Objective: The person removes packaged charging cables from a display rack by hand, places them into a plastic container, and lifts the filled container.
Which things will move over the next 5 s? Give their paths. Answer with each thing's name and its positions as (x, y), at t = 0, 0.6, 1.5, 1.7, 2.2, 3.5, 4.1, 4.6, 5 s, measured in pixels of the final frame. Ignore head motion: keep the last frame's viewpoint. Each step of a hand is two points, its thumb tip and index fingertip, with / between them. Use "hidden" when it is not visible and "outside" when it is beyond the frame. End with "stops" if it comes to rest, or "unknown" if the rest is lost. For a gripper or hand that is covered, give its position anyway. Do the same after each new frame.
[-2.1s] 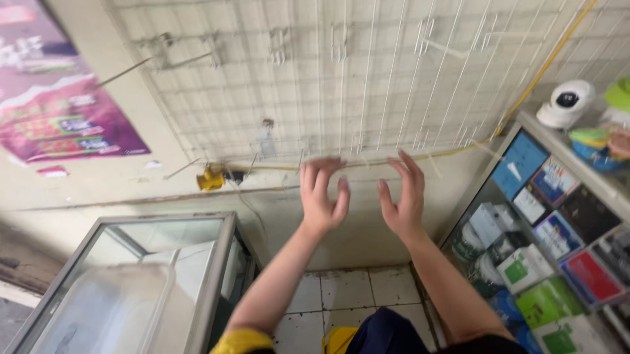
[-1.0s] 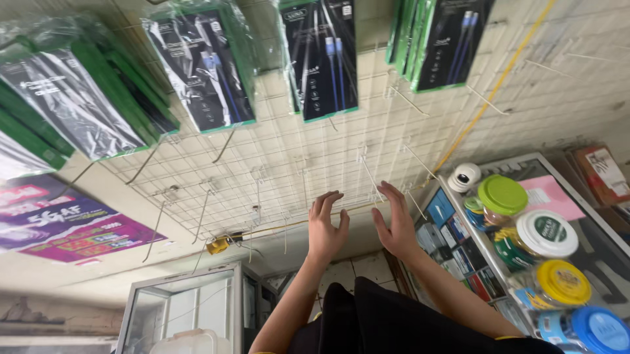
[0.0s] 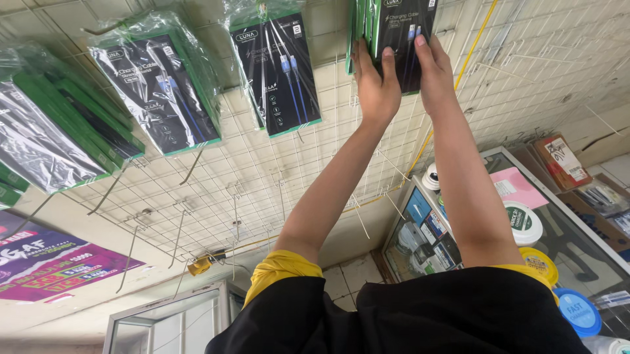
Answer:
first bundle of green-black cable packs: (404, 44) (434, 53) (434, 66) (440, 67) (413, 115) outside outside outside outside
left hand: (389, 52)/(361, 38) (408, 52)/(383, 38) (439, 41)/(406, 34) (439, 35)/(405, 35) (409, 103)/(379, 87) outside outside outside outside
right hand: (420, 39)/(408, 29) (460, 33)/(458, 16) (465, 33)/(451, 26) (476, 27)/(461, 18) (446, 100)/(430, 82) outside outside outside outside

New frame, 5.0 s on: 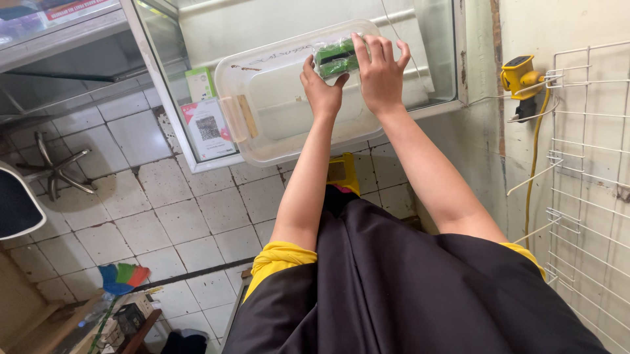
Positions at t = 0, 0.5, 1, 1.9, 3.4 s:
right hand: (368, 59)/(356, 34) (366, 55)/(362, 47) (364, 65)/(359, 49) (370, 66)/(365, 53) unknown

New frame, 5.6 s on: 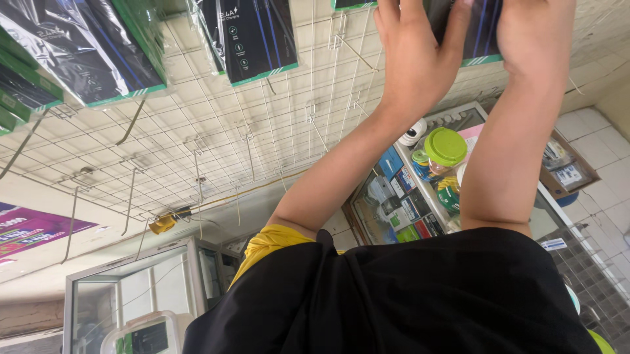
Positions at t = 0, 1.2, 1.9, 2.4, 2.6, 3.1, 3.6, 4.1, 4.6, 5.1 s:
second bundle of green-black cable packs: (468, 25) (185, 244) outside outside outside outside outside outside stops
left hand: (465, 6)/outside (193, 275)/(96, 270) outside outside outside outside outside outside outside (246, 207)/(232, 200)
right hand: outside (221, 264)/(232, 194) outside outside outside outside outside outside outside/(88, 348) (276, 192)/(278, 172)

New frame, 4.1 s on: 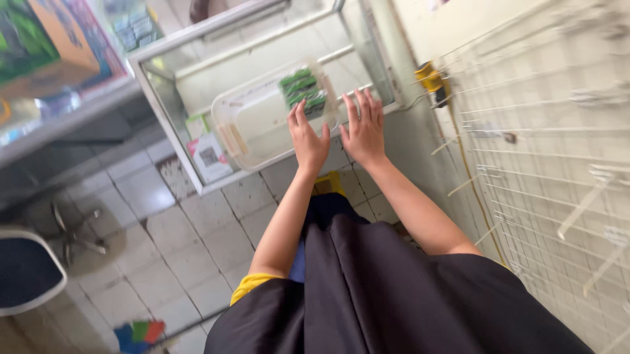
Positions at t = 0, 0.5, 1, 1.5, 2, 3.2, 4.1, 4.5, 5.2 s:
green-black Luna cable pack: hidden hidden hidden hidden hidden hidden (493, 209) (312, 141) (308, 131)
left hand: (324, 123)/(301, 99) (470, 163)/(480, 133) outside unknown
right hand: (342, 125)/(346, 93) (520, 206)/(585, 184) unknown

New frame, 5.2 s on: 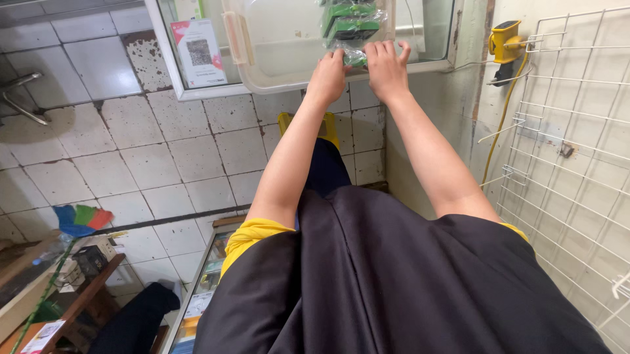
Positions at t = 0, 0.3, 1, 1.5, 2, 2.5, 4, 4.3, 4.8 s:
green-black Luna cable pack: (353, 57) (352, 45) (314, 72) stops
left hand: (346, 67)/(341, 55) (344, 55)/(336, 47) (358, 71)/(334, 40) (504, 205)/(532, 178) unknown
right hand: (378, 64)/(367, 51) (373, 47)/(367, 41) (383, 74)/(393, 49) (526, 243)/(575, 232) unknown

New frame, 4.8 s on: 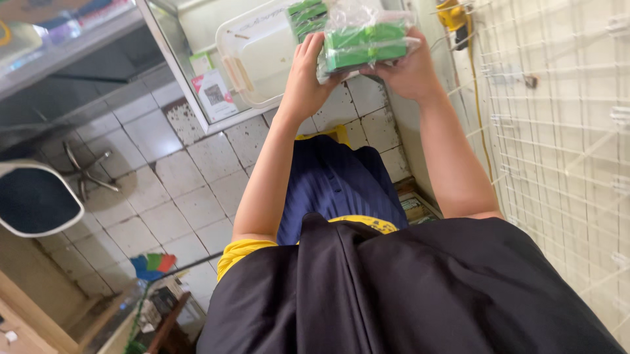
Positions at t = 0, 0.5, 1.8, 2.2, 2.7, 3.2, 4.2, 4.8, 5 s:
third bundle of green-black cable packs: (366, 47) (334, 67) (329, 72) (329, 76) (332, 76) (329, 80) (307, 99) (307, 99) hidden
left hand: (342, 75)/(324, 32) (313, 85)/(311, 59) (335, 85)/(311, 54) (332, 81)/(314, 73) (334, 75)/(320, 73) (331, 78)/(308, 78) (350, 88)/(352, 74) outside unknown
right hand: (358, 70)/(363, 42) (332, 76)/(331, 59) (332, 56)/(333, 60) (332, 67)/(341, 62) (337, 79)/(339, 63) (338, 87)/(342, 65) (364, 109)/(377, 85) outside unknown

